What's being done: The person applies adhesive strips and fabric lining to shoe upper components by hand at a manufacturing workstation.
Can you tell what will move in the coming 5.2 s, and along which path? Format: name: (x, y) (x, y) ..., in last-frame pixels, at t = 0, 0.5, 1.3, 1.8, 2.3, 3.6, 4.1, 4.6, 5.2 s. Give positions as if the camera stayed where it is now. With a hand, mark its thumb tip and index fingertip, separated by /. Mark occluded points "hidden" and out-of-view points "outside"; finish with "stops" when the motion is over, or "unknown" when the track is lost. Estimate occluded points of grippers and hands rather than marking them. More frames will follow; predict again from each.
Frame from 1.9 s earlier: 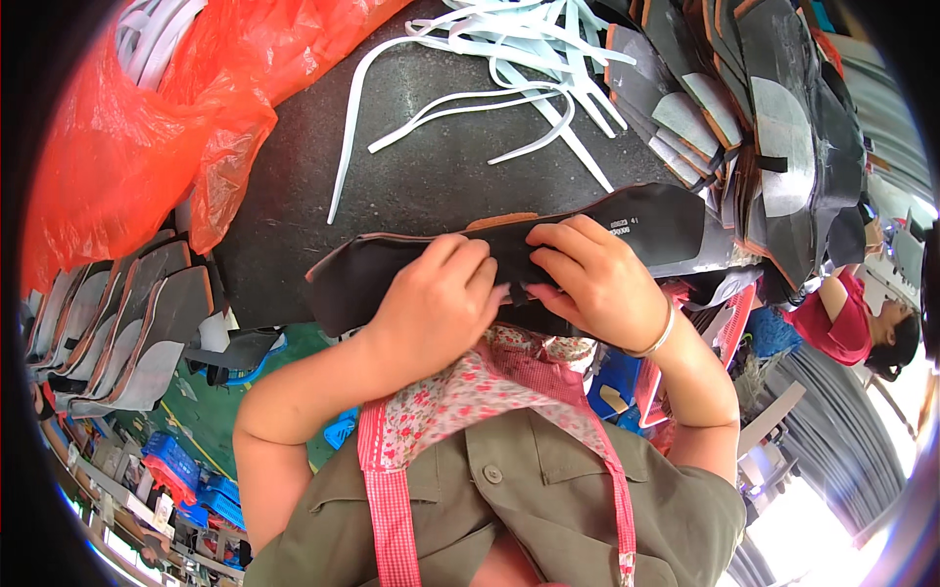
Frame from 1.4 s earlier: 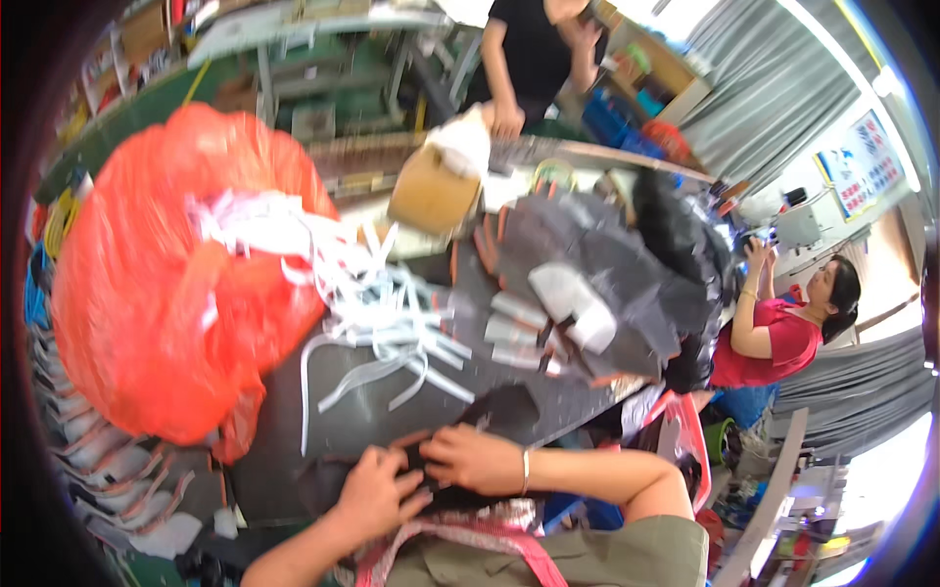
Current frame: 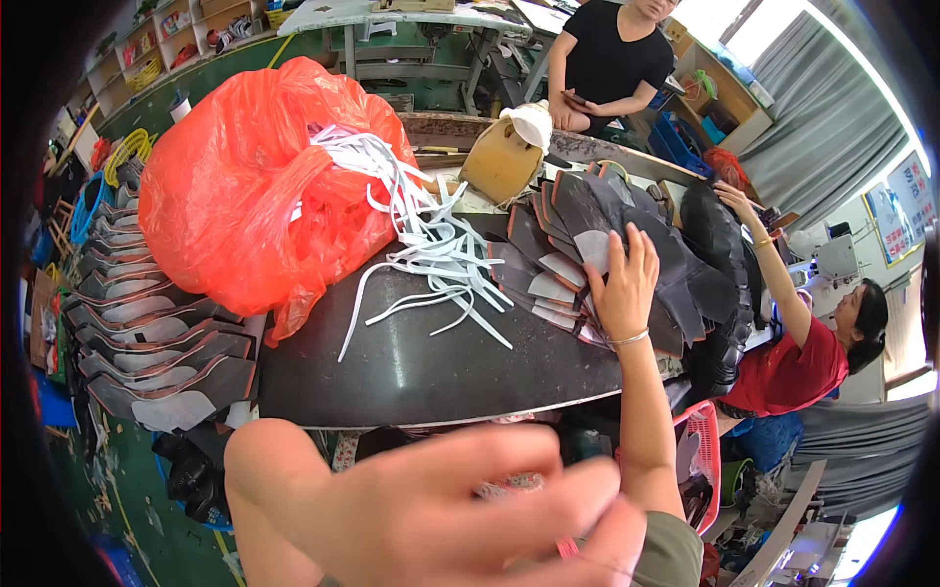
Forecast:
black shoe upper with lining and orange edge: (632, 264) (626, 240) (459, 386) (458, 385) (438, 391) (467, 388) (470, 388) (440, 391) (445, 401)
white adhesive strip: (363, 279) (363, 279) (435, 355) (475, 354) (414, 387) (460, 370) (468, 372) (452, 378) (440, 386)
left hand: (559, 529)/(584, 526) (417, 378)/(419, 352) (430, 374)/(426, 362) (428, 439)/(419, 402) (424, 443)/(408, 413) (487, 440)/(482, 394) (468, 431)/(476, 403) (495, 444)/(493, 404) (520, 451)/(507, 414)
right hand: (587, 268)/(607, 236) (618, 265)/(643, 236) (437, 349)/(420, 346) (489, 375)/(493, 380) (430, 402)/(435, 405) (524, 390)/(531, 378) (527, 381)/(537, 375) (518, 382)/(527, 375) (537, 427)/(539, 410)

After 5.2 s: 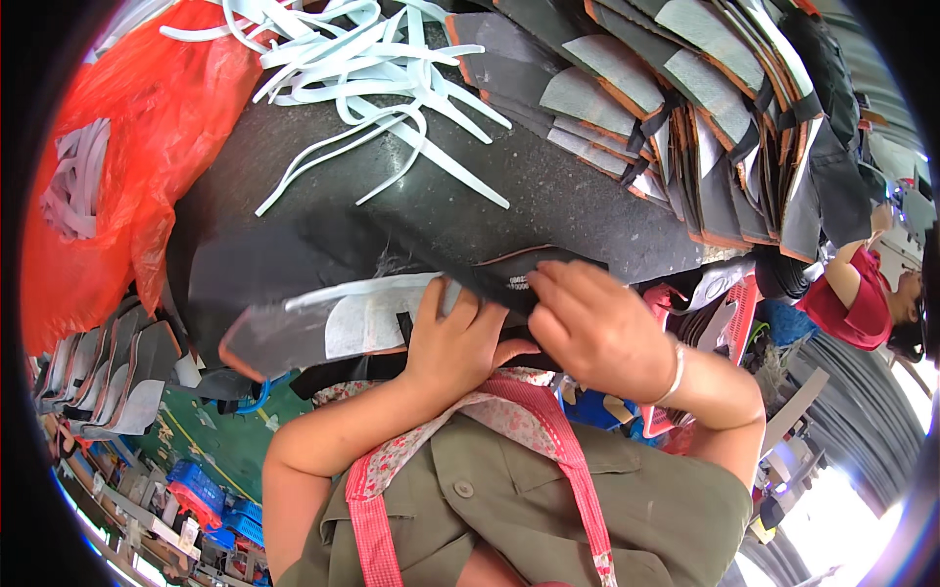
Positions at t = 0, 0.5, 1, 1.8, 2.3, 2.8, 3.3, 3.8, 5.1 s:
black shoe upper with lining and orange edge: (408, 286) (436, 311) (404, 302) (399, 326) (414, 330) (410, 328) (411, 308) (411, 305) (431, 365)
black shoe upper with lining and orange edge: (793, 81) (793, 81) (793, 81) (793, 81) (793, 81) (793, 81) (793, 81) (793, 81) (775, 40)
white adhesive strip: (389, 283) (328, 333) (333, 294) hidden hidden hidden hidden hidden hidden
left hand: (525, 344)/(508, 290) (456, 365)/(445, 320) (362, 365)/(369, 313) (296, 331)/(278, 306) (293, 334)/(289, 302) (355, 377)/(335, 337) (408, 332)/(407, 309) (413, 367)/(421, 323) (423, 275)/(405, 248)
right hand: (550, 337)/(555, 314) (552, 332)/(565, 317) (527, 318)/(520, 299) (432, 371)/(430, 354) (390, 378)/(386, 361) (377, 371)/(362, 346) (457, 335)/(444, 312) (445, 322)/(442, 308) (794, 69)/(797, 55)

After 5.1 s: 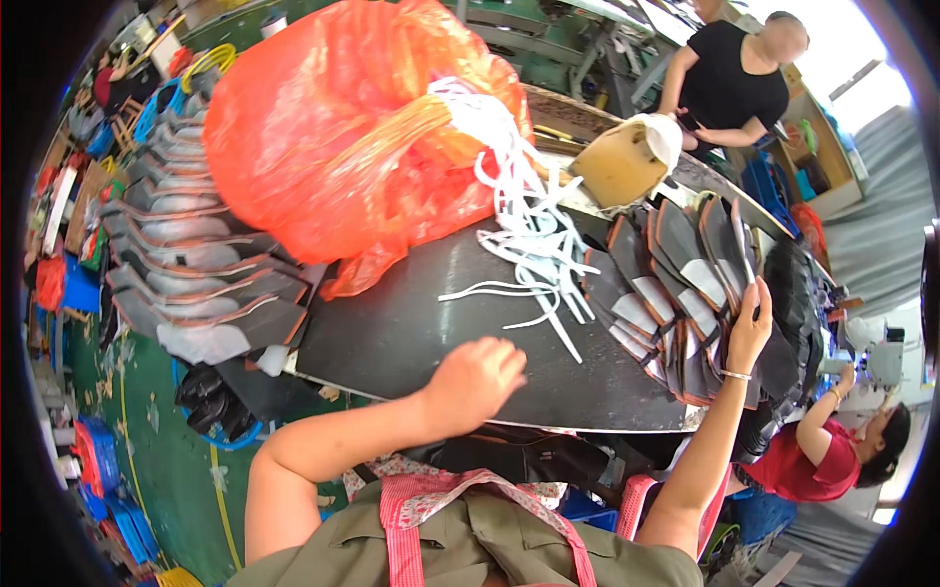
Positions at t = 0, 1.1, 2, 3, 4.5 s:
black shoe upper with lining and orange edge: (748, 271) (536, 377) (536, 377) (516, 381) (541, 391)
white adhesive strip: (511, 286) (574, 324) (659, 356) (497, 391) (522, 399)
white adhesive strip: (502, 293) (505, 290) (503, 254) (465, 255) (465, 255)
left hand: (519, 386)/(515, 366) (530, 300)/(535, 291) (464, 254)/(475, 240) (459, 418)/(463, 388) (541, 441)/(556, 394)
right hand: (754, 288)/(760, 278) (545, 316)/(549, 301) (646, 377)/(637, 354) (506, 387)/(511, 389) (600, 405)/(611, 397)

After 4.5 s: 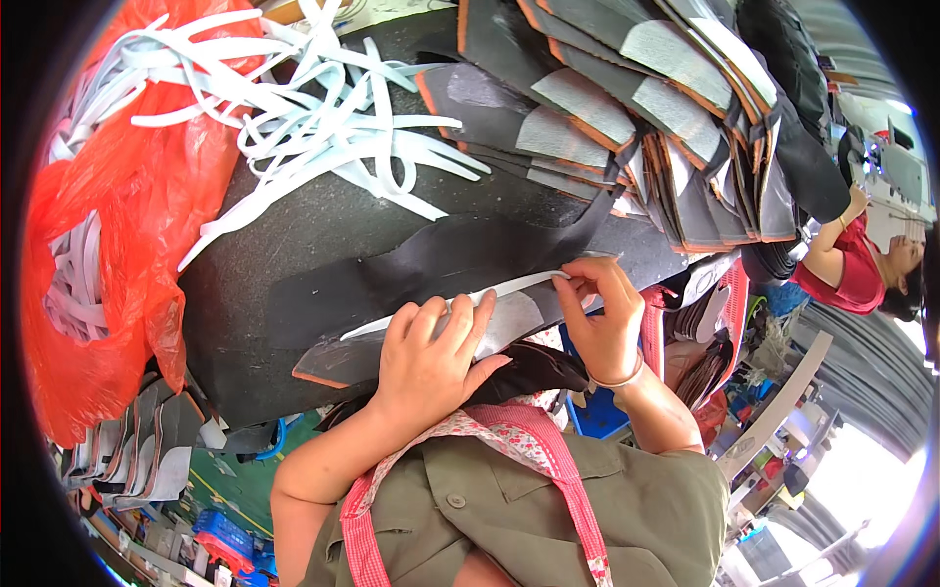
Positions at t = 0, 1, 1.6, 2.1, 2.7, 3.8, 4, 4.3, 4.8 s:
black shoe upper with lining and orange edge: (470, 291) (451, 272) (413, 271) (379, 301) (369, 310) (389, 346) (387, 341) (395, 325) (394, 309)
white adhesive strip: (455, 304) (450, 284) (415, 291) (384, 307) (380, 313) (321, 357) (323, 351) (334, 344) (341, 321)
left hand: (498, 359)/(488, 297) (485, 344)/(485, 297) (434, 347)/(431, 331) (454, 355)/(433, 331) (510, 338)/(483, 277) (388, 403)/(377, 361) (368, 405)/(361, 359) (387, 393)/(375, 348) (393, 367)/(386, 325)
right hand: (560, 280)/(571, 268) (543, 247)/(547, 241) (521, 246)/(522, 241) (484, 263)/(487, 257) (484, 260)/(484, 227) (512, 348)/(512, 333) (503, 343)/(490, 329) (459, 373)/(454, 345) (418, 321)/(425, 305)

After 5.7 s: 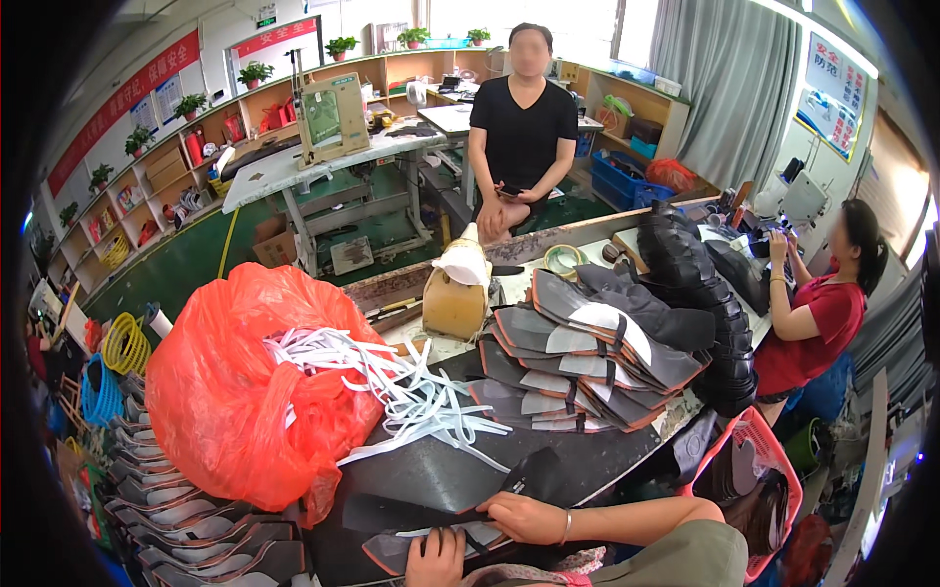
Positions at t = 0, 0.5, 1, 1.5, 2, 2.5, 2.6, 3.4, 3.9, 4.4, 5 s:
black shoe upper with lining and orange edge: (458, 521) (459, 517) (459, 518) (458, 519) (458, 521) (459, 522) (450, 525) (487, 512) stops
white adhesive strip: (417, 533) (416, 528) (416, 528) (416, 528) (417, 530) (416, 525) (406, 532) (452, 524) (449, 531) stops
left hand: (463, 561)/(457, 531) (456, 551)/(455, 524) (457, 552)/(452, 527) (460, 554)/(451, 530) (461, 557)/(451, 535) (442, 559)/(441, 531) (440, 562)/(437, 536) (486, 545)/(480, 524) (480, 552)/(477, 533) stops
right hand: (489, 528)/(489, 516) (489, 522)/(487, 510) (489, 532)/(487, 520) (490, 533)/(488, 521) (492, 536)/(491, 526) (502, 543)/(491, 532) (495, 546)/(486, 536) (515, 518)/(515, 508) (513, 530)/(511, 522) (509, 528)/(509, 519) (506, 525)/(507, 517)

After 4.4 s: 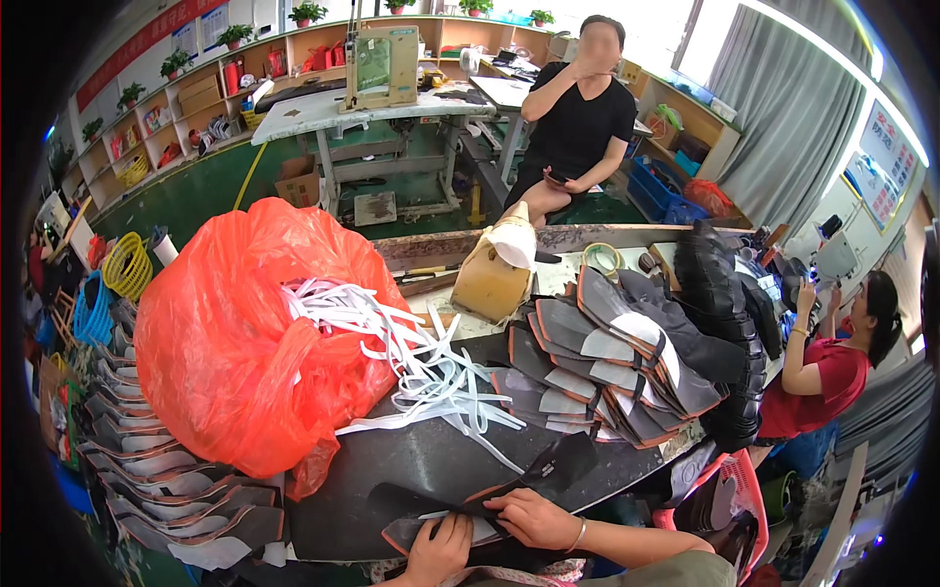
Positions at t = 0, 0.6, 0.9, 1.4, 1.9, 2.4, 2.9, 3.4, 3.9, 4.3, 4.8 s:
black shoe upper with lining and orange edge: (476, 509) (475, 510) (473, 509) (475, 507) (476, 507) (475, 516) (486, 510) (490, 517) (498, 523) (501, 528) (484, 515)
left hand: (462, 539)/(463, 520) (461, 538)/(462, 519) (464, 546)/(465, 518) (468, 548)/(467, 516) (467, 548)/(467, 517) (470, 546)/(463, 529) (411, 520)/(389, 511) (411, 531)/(385, 501) (406, 537)/(399, 522) (399, 541)/(402, 514) (390, 521)/(399, 497)
right hand: (500, 525)/(502, 516) (497, 522)/(500, 514) (498, 523)/(500, 513) (498, 522)/(497, 511) (497, 522)/(499, 514) (496, 535)/(500, 525) (511, 538)/(511, 529) (498, 542)/(493, 527) (470, 556)/(467, 541) (469, 562)/(469, 549) (450, 539)/(439, 527)

